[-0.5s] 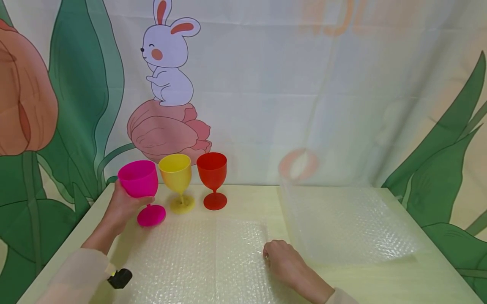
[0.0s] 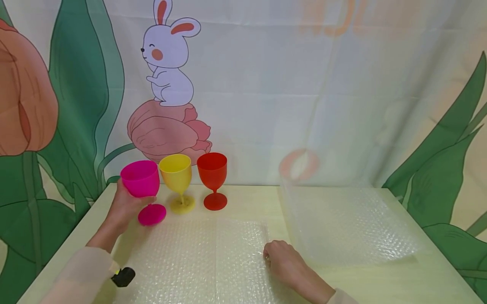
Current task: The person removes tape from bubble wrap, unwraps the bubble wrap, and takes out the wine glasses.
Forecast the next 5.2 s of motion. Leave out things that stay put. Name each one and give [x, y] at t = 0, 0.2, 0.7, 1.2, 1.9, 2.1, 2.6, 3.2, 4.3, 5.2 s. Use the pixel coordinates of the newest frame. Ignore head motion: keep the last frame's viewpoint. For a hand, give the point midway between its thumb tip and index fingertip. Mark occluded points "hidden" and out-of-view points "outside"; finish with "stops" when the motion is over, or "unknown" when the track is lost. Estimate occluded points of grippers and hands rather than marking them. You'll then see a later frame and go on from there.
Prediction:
clear bubble wrap sheet: [198, 264] [198, 264] [198, 263] [200, 261] [213, 257] [224, 253] [256, 245] [298, 236] [357, 215] [358, 216]
right hand: [262, 247] [262, 247] [262, 247] [262, 243] [272, 234] [277, 230] [301, 215] [339, 198] [370, 187] [381, 190]

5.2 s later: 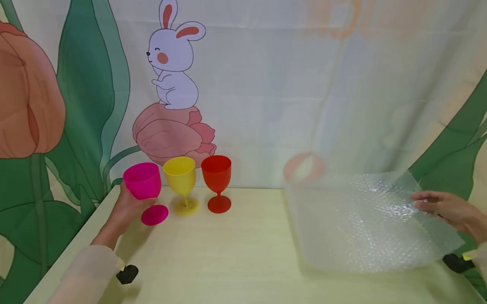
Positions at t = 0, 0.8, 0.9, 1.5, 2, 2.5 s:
clear bubble wrap sheet: [364, 220] [358, 226] stops
right hand: [388, 195] [373, 191] stops

